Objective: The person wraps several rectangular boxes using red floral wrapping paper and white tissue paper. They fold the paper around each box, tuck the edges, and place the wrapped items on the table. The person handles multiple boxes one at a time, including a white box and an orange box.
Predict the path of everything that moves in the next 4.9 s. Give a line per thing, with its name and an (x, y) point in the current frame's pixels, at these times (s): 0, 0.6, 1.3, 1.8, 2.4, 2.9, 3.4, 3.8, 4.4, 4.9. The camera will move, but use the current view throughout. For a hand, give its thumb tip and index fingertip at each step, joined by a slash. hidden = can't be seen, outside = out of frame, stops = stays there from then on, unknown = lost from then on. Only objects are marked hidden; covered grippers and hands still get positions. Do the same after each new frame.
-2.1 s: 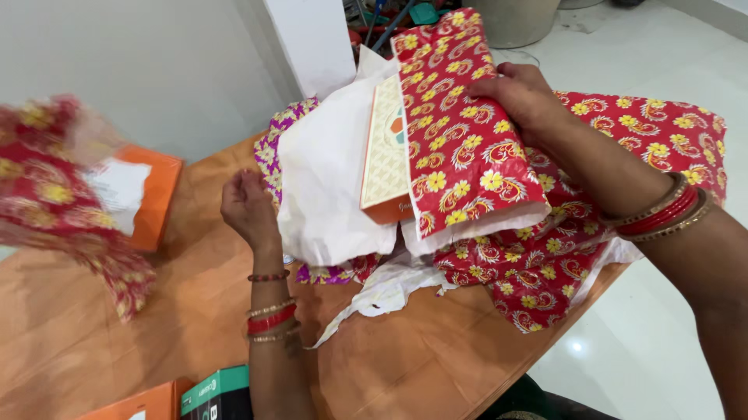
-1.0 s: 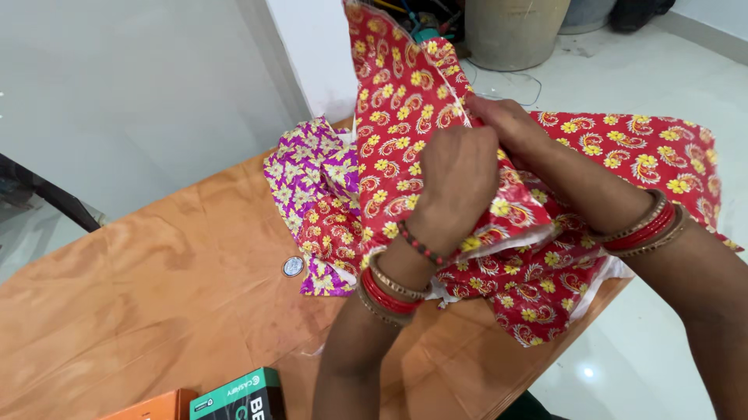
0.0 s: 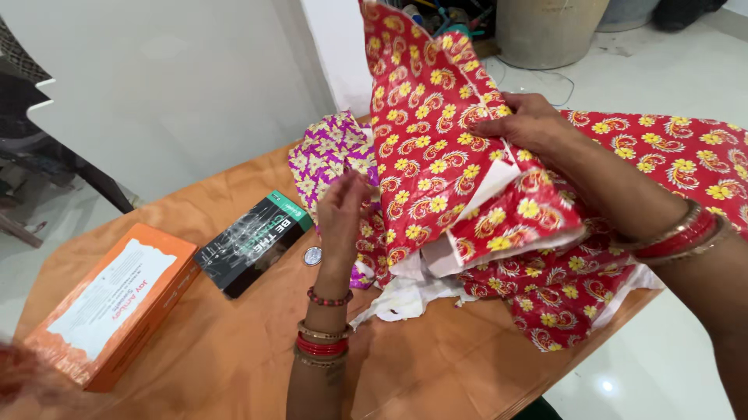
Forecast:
box wrapped in red floral paper: (456, 163) (336, 174) (329, 192) (330, 193) (324, 190) (325, 192) (314, 184) (329, 193) (338, 212) (348, 211)
left hand: (361, 174)/(368, 169) (282, 208)/(293, 202) (295, 226)/(308, 221) (296, 226)/(307, 224) (287, 218)/(302, 219) (242, 210)/(251, 198) (379, 251)/(360, 195) (362, 252)/(357, 215) (360, 256)/(349, 239) (325, 133)/(307, 114)
right hand: (475, 127)/(480, 113) (373, 162)/(380, 129) (384, 243)/(349, 230) (383, 263)/(354, 255) (383, 256)/(350, 237) (408, 231)/(383, 215) (403, 238)/(378, 219) (421, 239)/(406, 175) (411, 271)/(378, 255) (418, 275)/(391, 257)

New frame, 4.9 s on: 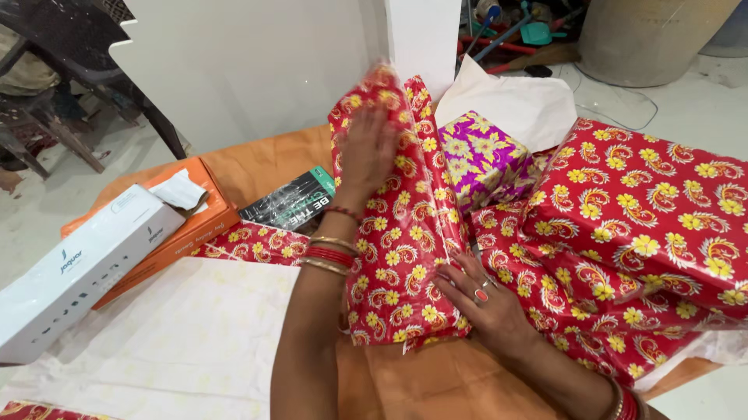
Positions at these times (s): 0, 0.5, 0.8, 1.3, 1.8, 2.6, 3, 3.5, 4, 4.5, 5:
box wrapped in red floral paper: (400, 216) (401, 217) (384, 218) (337, 254) (338, 285) (280, 231) (287, 223) (288, 241) (302, 240) (300, 241) (288, 230)
left hand: (393, 129)/(379, 105) (410, 141)/(395, 120) (306, 215)/(294, 204) (295, 286)/(235, 225) (295, 333)/(215, 255) (207, 221)/(216, 211) (211, 197)/(217, 183) (324, 205)/(287, 143) (322, 192)/(290, 162) (301, 185)/(274, 133) (241, 184)/(158, 137)
right hand: (461, 302)/(437, 276) (460, 306)/(435, 274) (445, 311)/(425, 278) (426, 312)/(404, 279) (403, 314)/(406, 266) (318, 189)/(314, 179) (317, 169)/(314, 161) (309, 163)/(303, 156) (317, 161)/(332, 107) (290, 169)/(281, 130) (287, 168)/(302, 160)

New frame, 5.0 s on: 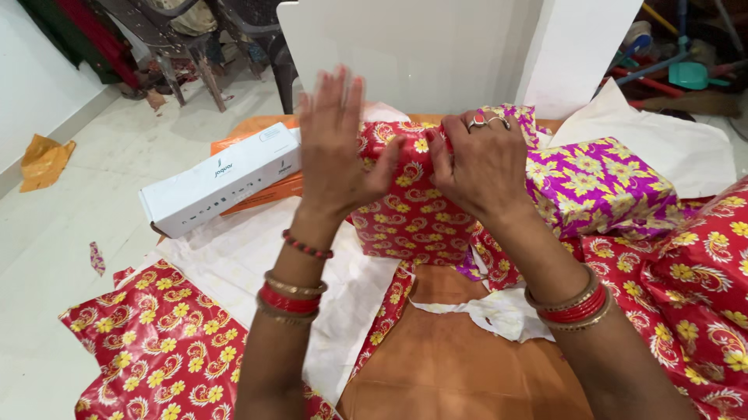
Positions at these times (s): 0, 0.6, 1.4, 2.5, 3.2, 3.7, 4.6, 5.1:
box wrapped in red floral paper: (415, 192) (410, 199) (420, 202) (429, 192) (386, 190) (396, 189) (457, 203) (444, 215)
left hand: (398, 138)/(354, 78) (409, 136)/(384, 130) (466, 147)/(424, 134) (464, 175)/(415, 137) (398, 163)/(349, 135) (287, 167)/(285, 154) (373, 212)/(403, 197) (358, 172)/(327, 154)
right hand: (435, 136)/(450, 133) (433, 131)/(446, 137) (473, 131)/(460, 110) (482, 210)/(468, 219) (466, 216)/(445, 214) (517, 197)/(508, 167) (423, 157)/(430, 84) (408, 116)/(418, 78)

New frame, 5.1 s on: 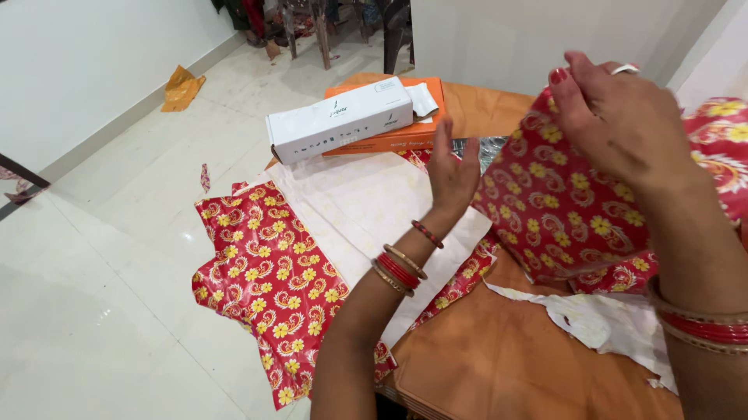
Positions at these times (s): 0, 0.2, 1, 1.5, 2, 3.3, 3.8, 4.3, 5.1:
box wrapped in red floral paper: (567, 192) (555, 199) (563, 169) (562, 169) (549, 170) (568, 186) (560, 201) (576, 184) (704, 169)
left hand: (476, 137)/(448, 114) (528, 97)/(506, 49) (547, 82)/(521, 114) (570, 123)/(537, 119) (574, 136)/(553, 36) (571, 98)/(550, 110) (563, 102)/(562, 81) (465, 160)/(449, 134) (532, 156)/(564, 156)
right hand: (562, 79)/(581, 42) (573, 58)/(609, 9) (678, 175)/(745, 127) (637, 126)/(627, 123) (630, 111)/(611, 112) (554, 164)/(600, 96) (529, 157)/(587, 40) (563, 172)/(629, 109) outside

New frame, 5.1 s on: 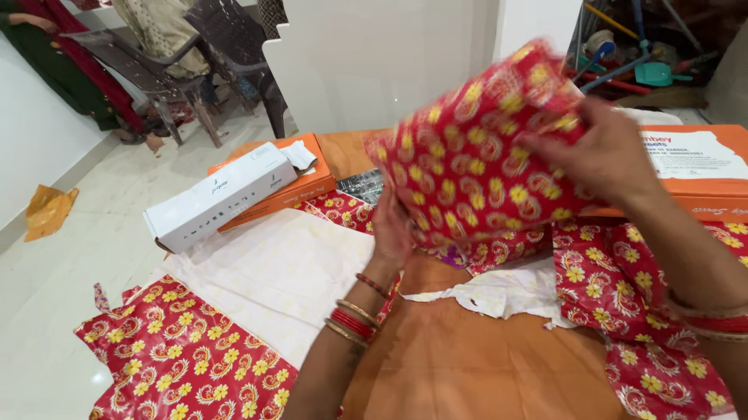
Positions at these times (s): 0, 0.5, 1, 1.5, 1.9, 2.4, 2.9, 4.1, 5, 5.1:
box wrapped in red floral paper: (485, 157) (410, 34) (394, 93) (411, 142) (416, 139) (416, 138) (402, 147) stops
red floral wrapping sheet with white back: (245, 321) (245, 321) (245, 321) (245, 321) (245, 321) (245, 321) (245, 321) (300, 337) (310, 340) (311, 337)
left hand: (386, 180)/(414, 173) (266, 41)/outside (337, 107)/(321, 99) (365, 134)/(356, 150) (370, 135)/(359, 148) (370, 139)/(363, 136) (371, 192)/(370, 181) (327, 235)/(322, 220) (280, 206)/(275, 161) (281, 201)/(276, 155)
right hand: (523, 146)/(550, 116) outside (448, 89)/(448, 92) (454, 128)/(473, 148) (452, 135)/(471, 149) (450, 139)/(474, 126) (395, 190)/(403, 181) (403, 238)/(408, 217) (410, 260)/(416, 249) (407, 257)/(419, 251)

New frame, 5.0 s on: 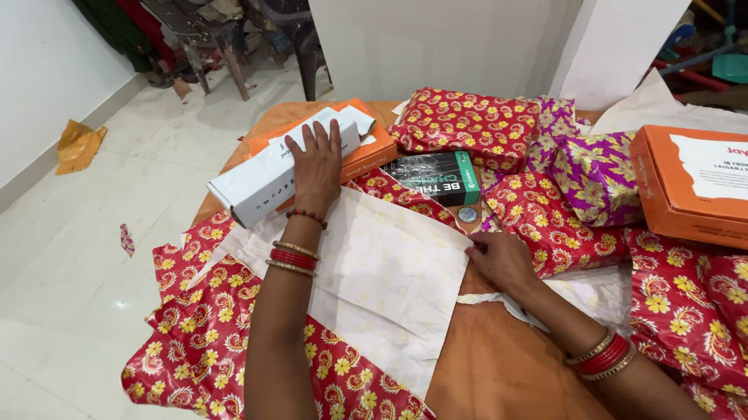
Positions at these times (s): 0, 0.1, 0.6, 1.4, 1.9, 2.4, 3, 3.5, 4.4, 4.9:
red floral wrapping sheet with white back: (345, 315) (346, 312) (359, 301) (444, 244) (448, 255) (451, 267) (459, 276) (438, 336) (437, 304) (437, 304)
long white box: (280, 169) (279, 169) (286, 155) (283, 152) (288, 154) (288, 154) (288, 154) (288, 154) (289, 151) (391, 162)
left hand: (329, 174)/(329, 124) (331, 169)/(332, 118) (343, 162)/(349, 109) (339, 159)/(343, 104) (437, 241)/(429, 223) (424, 298)/(419, 284) (426, 303)/(430, 284) outside (315, 162)/(299, 103) (372, 205)/(376, 140)
right hand: (465, 250)/(472, 239) (462, 247)/(474, 241) (471, 238)/(478, 238) (576, 147)/(579, 157) (459, 274)/(469, 242) (477, 281)/(477, 254) (485, 302)/(485, 291) (459, 289)/(465, 251) (436, 268)/(436, 236) (498, 219)/(476, 212)

